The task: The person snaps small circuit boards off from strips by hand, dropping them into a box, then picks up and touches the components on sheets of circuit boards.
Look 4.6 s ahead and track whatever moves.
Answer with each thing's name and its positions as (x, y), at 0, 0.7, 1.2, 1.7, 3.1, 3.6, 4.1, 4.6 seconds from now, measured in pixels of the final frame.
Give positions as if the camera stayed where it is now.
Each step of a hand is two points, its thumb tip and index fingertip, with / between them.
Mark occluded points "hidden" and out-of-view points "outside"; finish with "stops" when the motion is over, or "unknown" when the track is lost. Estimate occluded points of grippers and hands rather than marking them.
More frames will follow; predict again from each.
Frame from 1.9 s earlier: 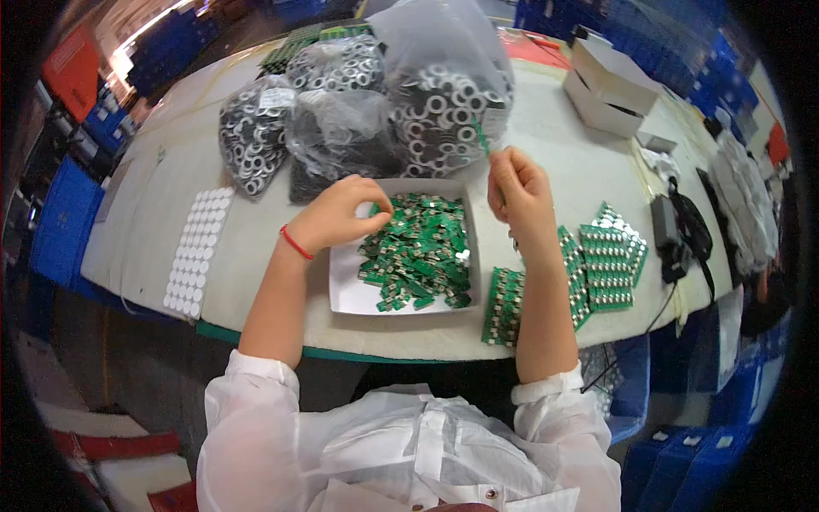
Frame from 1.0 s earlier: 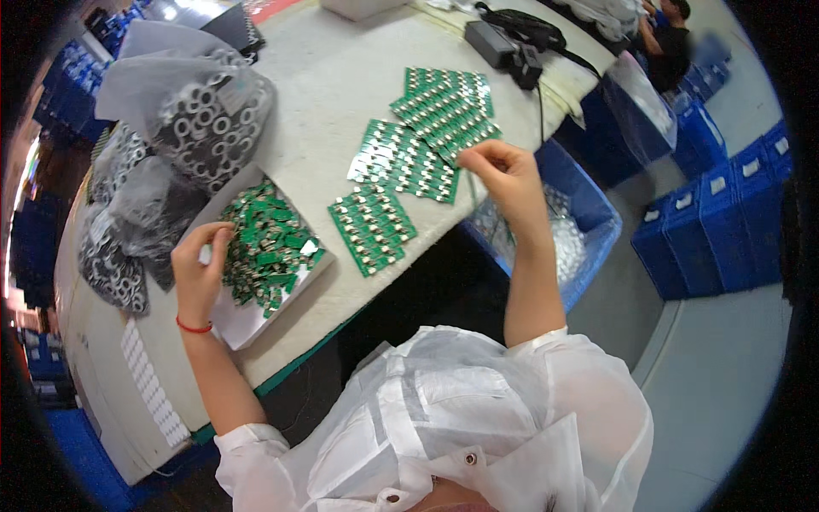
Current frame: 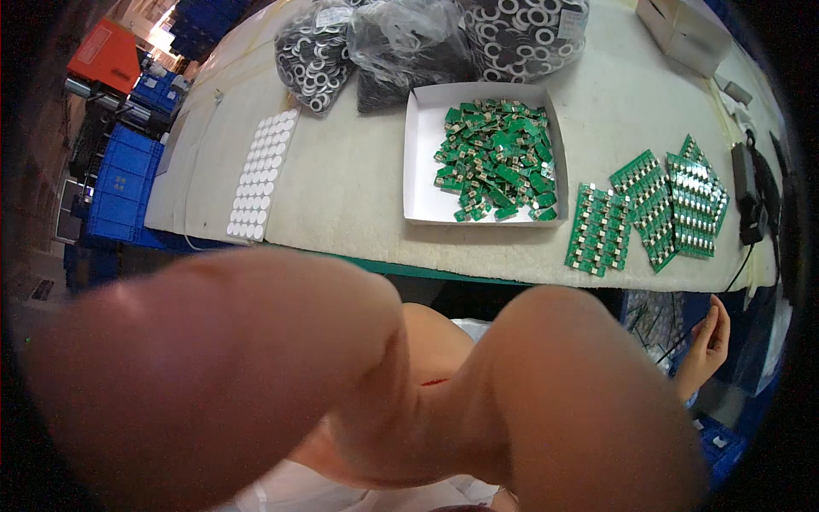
strip of small circuit boards: hidden hidden (649, 233) (550, 118) (538, 113) (529, 112) stops
left hand: (213, 313)/outside (464, 262)/(529, 76) (587, 171)/(590, 138) (548, 147)/(540, 135) (530, 105)/(537, 115) (527, 110)/(524, 125) (519, 108)/(522, 111) (513, 112)/(513, 109)
right hand: (713, 311)/(713, 297) (692, 281)/(690, 268) (691, 147)/(659, 134) (562, 68)/(540, 67) (542, 113)/(550, 110) (544, 119)/(545, 106) (531, 127)/(530, 116) (531, 133)/(527, 121)

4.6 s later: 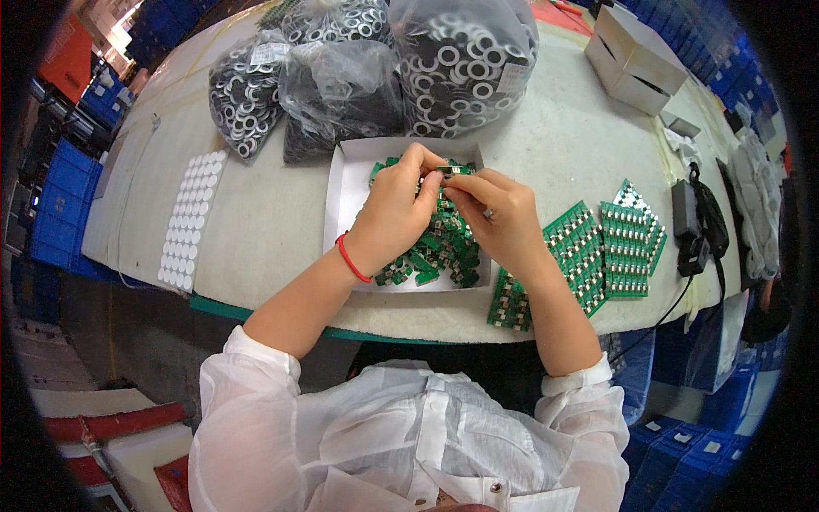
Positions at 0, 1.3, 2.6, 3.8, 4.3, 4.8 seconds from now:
strip of small circuit boards: (452, 174) (455, 172) (443, 196) (471, 176) hidden hidden
left hand: (437, 173)/(437, 169) (448, 172)/(447, 170) (443, 182)/(445, 195) (428, 153)/(439, 167) (375, 158)/(374, 165) (371, 166)/(372, 157)
right hand: (453, 196)/(451, 183) (466, 174)/(461, 191) (459, 195)/(471, 188) (484, 162)/(474, 175) (462, 167)/(460, 173) (639, 318)/(627, 329)

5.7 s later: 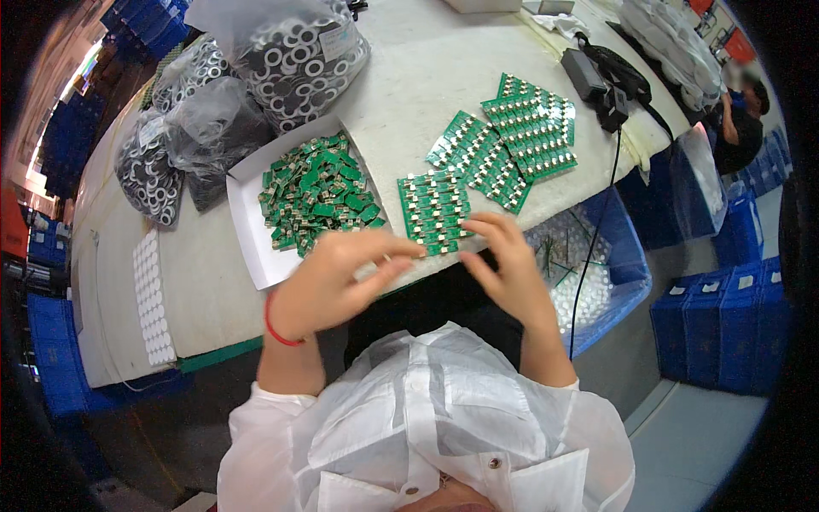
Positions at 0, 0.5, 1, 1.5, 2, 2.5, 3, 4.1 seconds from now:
small green circuit board sheet: (435, 212) (447, 232) (461, 286) (498, 305) (495, 293) (496, 289) (506, 292) (536, 283)
large green circuit board sheet: (529, 136) (529, 136) (529, 136) (529, 136) (522, 134) (561, 152) (623, 203) (551, 355)
left hand: (401, 257)/(411, 247) (420, 263)/(441, 294) (460, 290)/(469, 262) (495, 312)/(508, 281) (492, 297)/(508, 269) (492, 292)/(507, 264) (506, 287)/(524, 270) (541, 292)/(548, 281)
right hand: (467, 255)/(470, 228) (455, 278)/(460, 265) (482, 325)/(487, 310) (545, 218)/(544, 211) (542, 143)/(565, 131) (575, 170)/(566, 158) (628, 222)/(623, 199) (559, 346)/(553, 327)

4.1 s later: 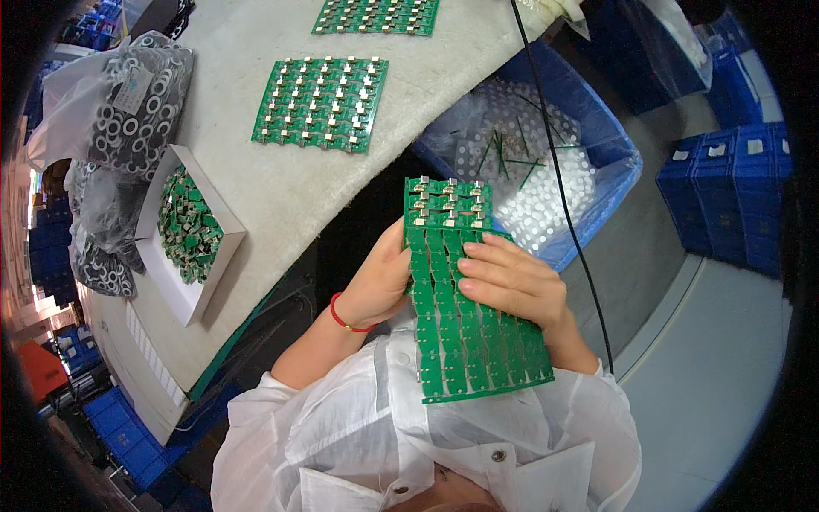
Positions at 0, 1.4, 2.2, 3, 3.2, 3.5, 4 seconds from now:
small green circuit board sheet: (448, 218) (453, 223) (440, 228) (453, 224) (450, 223) (459, 232) (460, 229)
large green circuit board sheet: (476, 316) (545, 119) (349, 115) stops
left hand: (439, 237)/(456, 214) (440, 224)/(463, 193) (405, 204)/(448, 199) (421, 198)/(457, 200) (416, 200)/(453, 202) (433, 207)/(467, 212) (433, 205)/(467, 209)
right hand: (481, 307)/(460, 286) (555, 132)/(568, 106) (456, 227)/(457, 216) (485, 215)/(482, 206) (512, 199)/(512, 192) (462, 225)/(459, 210) (511, 190)/(514, 182)

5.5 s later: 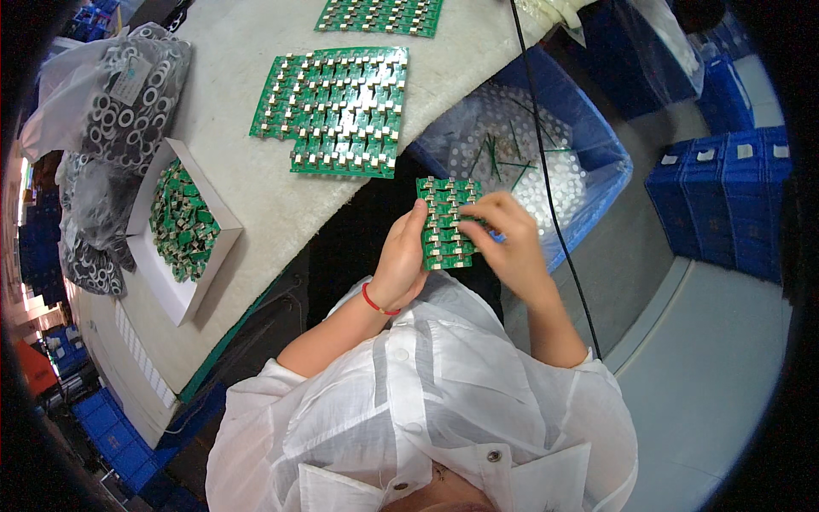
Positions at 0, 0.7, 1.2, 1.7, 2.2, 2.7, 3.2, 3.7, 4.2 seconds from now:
small green circuit board sheet: (448, 223) (445, 217) (442, 217) (438, 214) (433, 211) (436, 212) (439, 217) (438, 221) (435, 213)
left hand: (423, 200)/(455, 201) (420, 201)/(449, 202) (414, 199)/(444, 199) (413, 197)/(443, 197) (409, 197)/(435, 193) (414, 199)/(440, 195) (412, 203)/(439, 198) (415, 208)/(442, 205) (413, 202)/(442, 196)
right hand: (475, 218)/(475, 207) (502, 204)/(502, 193) (505, 197)/(507, 189) (472, 236)/(471, 231) (463, 240)/(461, 232) (448, 245)/(448, 233) (491, 203)/(492, 194) (446, 240)/(447, 232) (443, 258)/(447, 244)

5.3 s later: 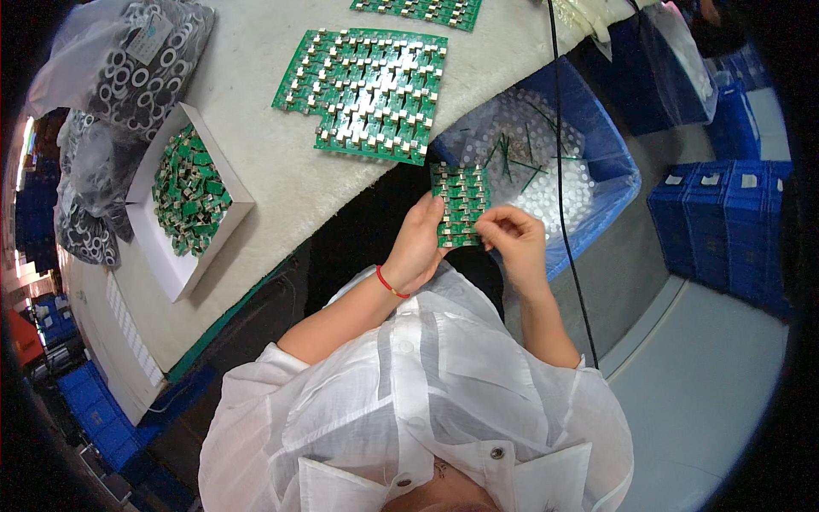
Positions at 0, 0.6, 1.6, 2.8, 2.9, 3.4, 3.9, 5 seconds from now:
small green circuit board sheet: (461, 204) (462, 204) (465, 207) (390, 220) (339, 226) (160, 208) (164, 189) (167, 186)
left hand: (441, 194)/(466, 188) (442, 195)/(465, 186) (447, 204)/(469, 195) (346, 204)/(379, 191) (279, 219)/(325, 200) (107, 200)/(140, 184) (124, 185)/(133, 169) (174, 193)/(179, 166)
right hand: (477, 228)/(479, 222) (514, 198)/(525, 176) (455, 231)/(457, 222) (441, 156)/(424, 179) (391, 150)/(371, 181) (134, 125)/(141, 167) (143, 107)/(163, 127) (135, 126)/(157, 137)

